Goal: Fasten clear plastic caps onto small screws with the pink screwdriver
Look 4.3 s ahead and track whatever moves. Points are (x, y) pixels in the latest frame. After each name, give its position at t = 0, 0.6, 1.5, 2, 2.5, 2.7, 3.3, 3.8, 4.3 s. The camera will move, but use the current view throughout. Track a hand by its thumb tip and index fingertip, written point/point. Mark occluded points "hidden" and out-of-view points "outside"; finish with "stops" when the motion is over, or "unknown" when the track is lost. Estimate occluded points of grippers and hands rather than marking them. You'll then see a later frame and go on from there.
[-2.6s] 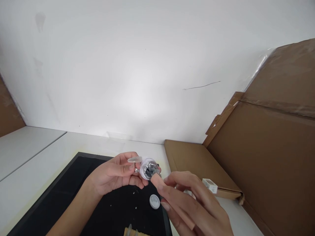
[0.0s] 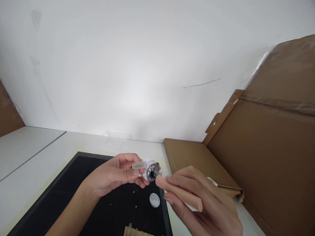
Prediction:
pink-handled brush tool: (177, 192) (179, 191) (190, 193) (190, 195) (175, 195) (173, 196) (175, 198) (178, 201) (185, 196)
small round clear jar with silver pieces: (151, 171) (151, 172) (148, 166) (140, 149) (141, 149) (142, 148) (142, 148) stops
clear plastic nail tip on a metal stand: (139, 166) (139, 167) (141, 168) (146, 163) (151, 166) (151, 165) (152, 164) (151, 165) (150, 168)
left hand: (142, 171)/(143, 174) (141, 173)/(143, 173) (144, 172)/(144, 174) (140, 161)/(145, 165) stops
right hand: (170, 188)/(163, 184) (169, 188)/(161, 181) (181, 193)/(176, 184) (180, 190)/(171, 182) (173, 188)/(161, 178) (171, 189)/(158, 177) (172, 192)/(158, 181) (172, 193)/(160, 186) (175, 189)/(165, 176)

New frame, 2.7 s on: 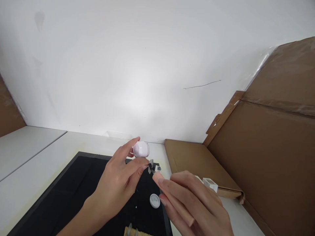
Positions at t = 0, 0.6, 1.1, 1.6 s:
pink-handled brush tool: (171, 197) (172, 199) (175, 202) (182, 197)
right hand: (169, 190)/(156, 178) (169, 193)/(156, 182) (170, 194)/(158, 187) (173, 190)/(163, 177)

